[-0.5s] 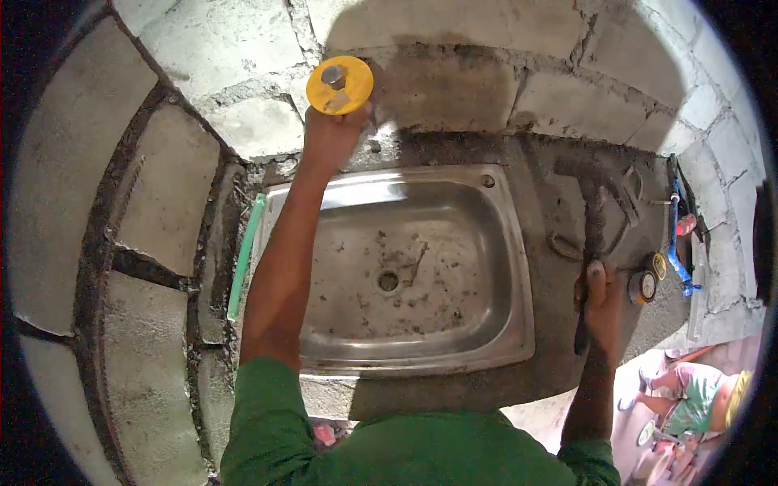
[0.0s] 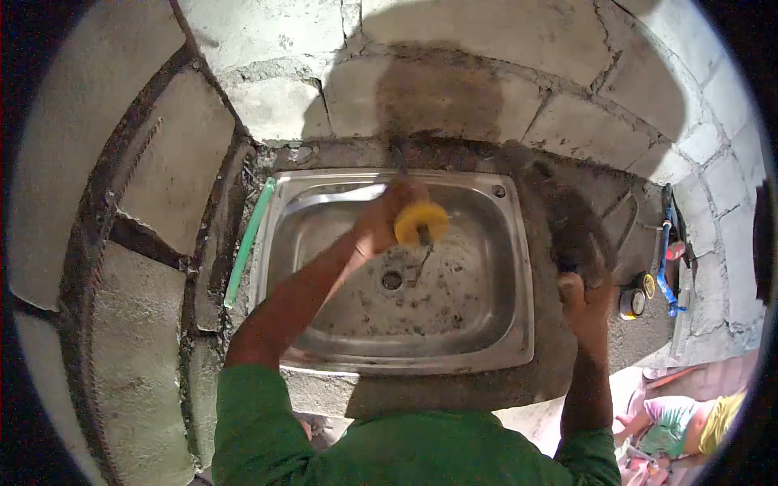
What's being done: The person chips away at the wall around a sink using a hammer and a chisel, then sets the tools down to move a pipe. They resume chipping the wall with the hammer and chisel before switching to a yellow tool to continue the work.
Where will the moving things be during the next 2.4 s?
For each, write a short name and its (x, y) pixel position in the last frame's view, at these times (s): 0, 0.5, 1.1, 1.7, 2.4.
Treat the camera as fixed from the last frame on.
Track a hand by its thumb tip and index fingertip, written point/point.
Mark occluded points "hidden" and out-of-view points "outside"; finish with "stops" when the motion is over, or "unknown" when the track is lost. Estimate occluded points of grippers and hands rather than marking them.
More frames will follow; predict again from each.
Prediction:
chisel with yellow hand guard: (419, 225) (422, 205) (424, 189) (387, 89) (401, 86)
dark claw hammer: (579, 243) (581, 272) (491, 254) (612, 243) (667, 117)
left hand: (413, 214)/(408, 185) (427, 212)/(427, 183) (434, 197)/(424, 168) (405, 114)/(399, 95) (417, 104)/(412, 91)
right hand: (570, 273)/(568, 266) (558, 293)/(569, 266) (504, 277)/(522, 251) (608, 294)/(605, 284) (665, 169)/(646, 165)

